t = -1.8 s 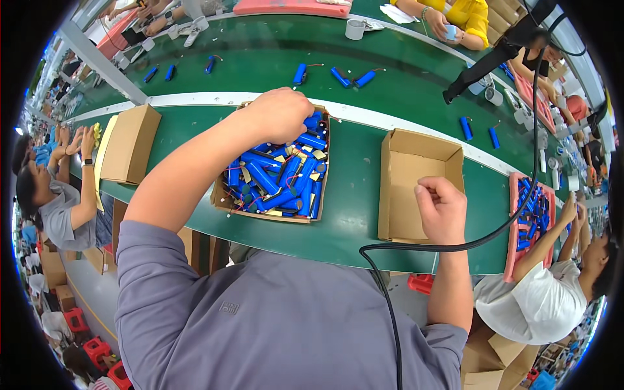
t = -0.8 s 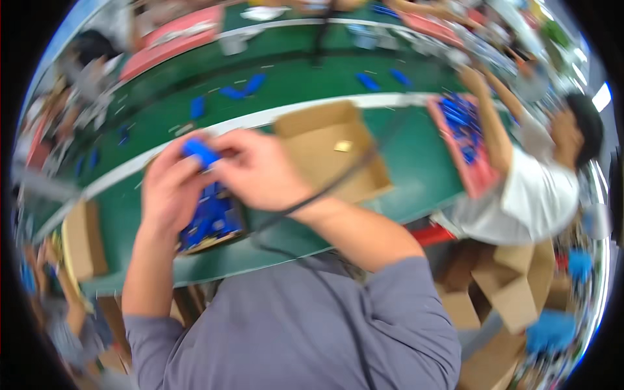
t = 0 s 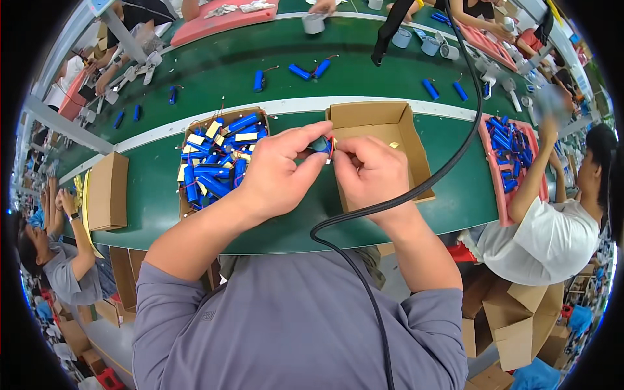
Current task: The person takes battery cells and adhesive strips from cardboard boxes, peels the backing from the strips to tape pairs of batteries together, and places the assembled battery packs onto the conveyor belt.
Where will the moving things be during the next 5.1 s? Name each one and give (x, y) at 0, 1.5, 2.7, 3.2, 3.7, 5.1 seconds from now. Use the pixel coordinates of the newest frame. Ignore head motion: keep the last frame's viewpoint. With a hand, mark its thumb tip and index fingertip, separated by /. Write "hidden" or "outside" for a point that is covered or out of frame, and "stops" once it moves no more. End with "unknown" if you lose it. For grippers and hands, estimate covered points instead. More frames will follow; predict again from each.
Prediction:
blue battery cell: (322, 146) (232, 74) (251, 78) stops
blue battery cell: hidden hidden (259, 139) (275, 139) (238, 76) (220, 77)
yellow backing paper: (333, 145) (384, 145) hidden (361, 125) stops
yellow backing paper: hidden hidden (275, 135) (294, 142) (377, 148) hidden
left hand: (318, 158)/(327, 127) (231, 64)/(229, 57) (258, 134)/(271, 117) (281, 152)/(288, 132) (238, 70)/(234, 58) (260, 145)/(265, 127)
right hand: (340, 154)/(343, 151) (378, 145)/(379, 138) (282, 129)/(279, 121) (302, 144)/(301, 142) (379, 150)/(382, 155) (281, 150)/(280, 129)

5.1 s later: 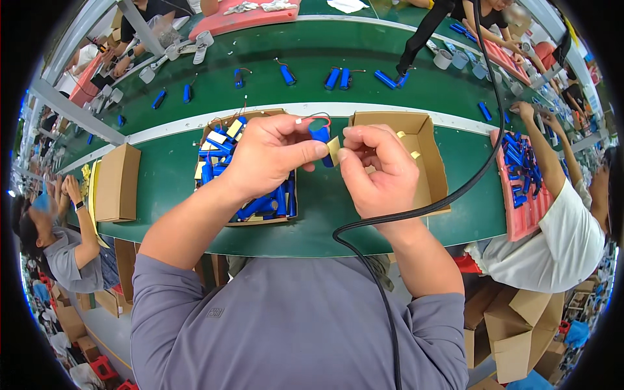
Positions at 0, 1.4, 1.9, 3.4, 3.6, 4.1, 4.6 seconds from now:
blue battery cell: (323, 144) (322, 52) stops
blue battery cell: hidden hidden hidden (297, 150) (302, 154) (302, 126) (311, 73)
yellow backing paper: (334, 149) (401, 158) hidden hidden hidden hidden hidden
yellow backing paper: hidden hidden hidden (312, 158) (335, 151) (377, 139) (404, 160)
left hand: (321, 146)/(324, 129) (267, 104)/(275, 97) (263, 135)/(258, 125) (302, 164)/(309, 135) (304, 168)/(311, 139) (298, 129)/(303, 101) (324, 143)/(319, 135)
right hand: (343, 153)/(347, 132) (409, 165)/(410, 161) (400, 167)/(400, 162) (319, 160)/(315, 144) (321, 162)/(320, 139) (382, 138)/(376, 132) (401, 162)/(404, 155)

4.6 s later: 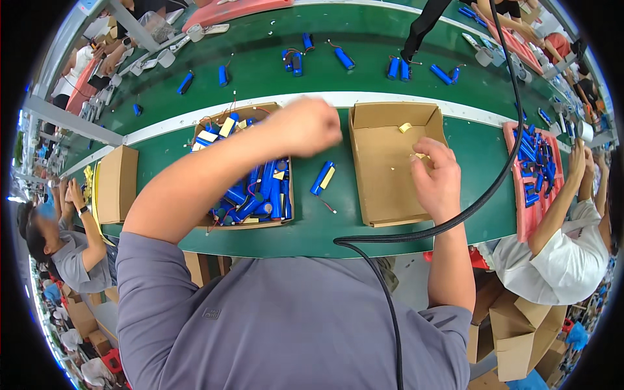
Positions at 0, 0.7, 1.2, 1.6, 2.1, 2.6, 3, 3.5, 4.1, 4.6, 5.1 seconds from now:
blue battery cell: (323, 178) (336, 147) (338, 153) (337, 157) (270, 76) (266, 66) stops
blue battery cell: hidden hidden hidden hidden hidden hidden hidden hidden (212, 120) (258, 125) (281, 131)
blue battery cell: hidden hidden hidden hidden hidden hidden hidden hidden (198, 133) (225, 143) (263, 147)
blue battery cell: hidden hidden hidden hidden hidden hidden hidden hidden (179, 138) (207, 141) (254, 176)
yellow backing paper: (328, 177) (331, 153) (349, 160) (350, 158) (421, 147) hidden hidden hidden hidden hidden hidden
left hand: (334, 138)/(328, 128) (337, 128)/(330, 125) (340, 165)/(346, 142) (336, 168)/(342, 152) (272, 65)/(271, 62) (265, 143)/(252, 137) (277, 150)/(264, 128) (262, 144)/(255, 133) (163, 119)/(179, 106) (215, 115)/(225, 88) (251, 130)/(259, 119)
right hand: (416, 158)/(419, 150) (327, 166)/(336, 131) (361, 165)/(363, 149) (356, 163)/(356, 142) (411, 139)/(411, 141) (394, 151)/(396, 146) (392, 160)/(393, 153) (381, 159)/(382, 153) (266, 166)/(278, 95) (240, 158)/(241, 112) (276, 165)/(274, 104)

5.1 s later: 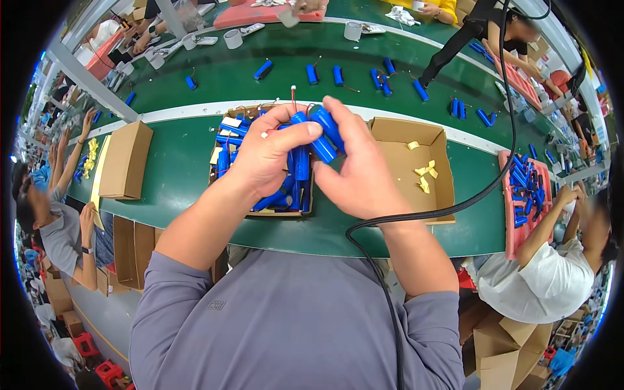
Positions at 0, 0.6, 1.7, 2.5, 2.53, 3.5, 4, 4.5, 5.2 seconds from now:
blue battery cell: (330, 128) (341, 138) (370, 140) (344, 75) (360, 85) (380, 74) stops
blue battery cell: (314, 137) (324, 148) (347, 139) (334, 82) (350, 91) (318, 58) (413, 148) (413, 158) (410, 172)
blue battery cell: (301, 161) (316, 166) hidden (318, 85) (334, 90) (304, 63) (380, 169) (383, 189) (383, 172)
blue battery cell: hidden hidden hidden hidden hidden hidden (370, 160) (371, 179) (372, 170)
left hand: (310, 120)/(313, 114) (321, 124)/(327, 117) (351, 141)/(351, 124) (337, 59)/(339, 55) (351, 66)/(353, 62) (323, 41)/(319, 42) (399, 149)/(396, 138) (402, 163)/(402, 152) (404, 189)/(401, 169)
right hand: (322, 155)/(330, 104) (355, 156)/(349, 124) (393, 142)/(398, 127) (426, 156)/(431, 135) (426, 153)/(433, 131) (428, 172)/(433, 166) (411, 162)/(404, 149) (418, 173)/(417, 159) (415, 186)/(420, 165)

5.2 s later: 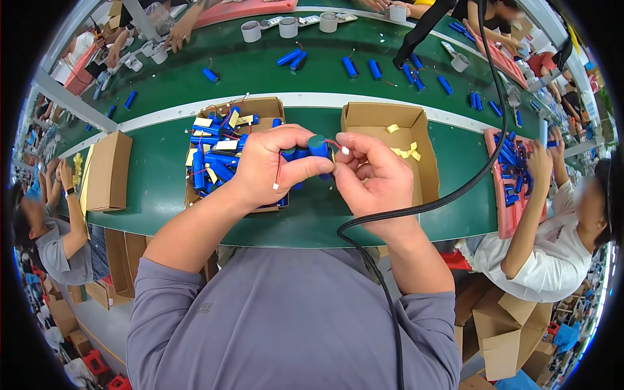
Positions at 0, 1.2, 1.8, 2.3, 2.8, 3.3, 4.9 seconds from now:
blue battery cell: (319, 149) (259, 64) (290, 68) stops
blue battery cell: (301, 154) (248, 68) (319, 111) (312, 129) (291, 130) (286, 110) (270, 51)
blue battery cell: (288, 153) hidden (297, 115) (272, 124) (277, 139) (249, 109) (263, 134)
yellow backing paper: (333, 158) (396, 150) hidden hidden hidden hidden hidden
yellow backing paper: hidden hidden hidden (323, 120) (351, 123) (371, 127) hidden
left hand: (327, 169)/(323, 149) (271, 51)/(268, 51) (302, 114)/(308, 106) (307, 122)/(304, 116) (302, 144)/(300, 124) (283, 119)/(286, 102) (276, 148)/(281, 127)
right hand: (339, 165)/(341, 141) (400, 152)/(398, 148) (321, 133)/(325, 111) (314, 146)/(331, 118) (320, 138)/(320, 114) (379, 127)/(377, 120) (292, 142)/(288, 130)

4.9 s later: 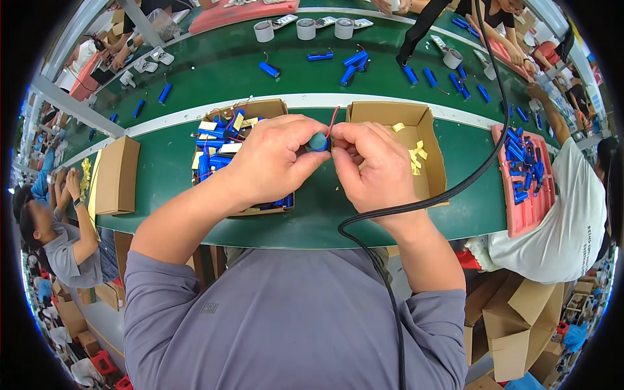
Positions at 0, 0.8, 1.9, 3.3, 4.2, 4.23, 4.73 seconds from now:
blue battery cell: (318, 142) (294, 68) (326, 41) stops
blue battery cell: hidden hidden (270, 113) (298, 82) (263, 63) (262, 65) (253, 72)
left hand: (321, 155)/(326, 134) (282, 66)/(281, 61) (259, 91)/(255, 100) (299, 86)/(300, 72) (267, 54)/(263, 55) (265, 54)/(260, 55) (275, 176)/(272, 152)
right hand: (341, 149)/(338, 138) (390, 148)/(391, 143) (294, 149)/(298, 110) (393, 119)/(391, 109) (423, 130)/(426, 132) (428, 133)/(432, 134) (421, 148)/(420, 147)

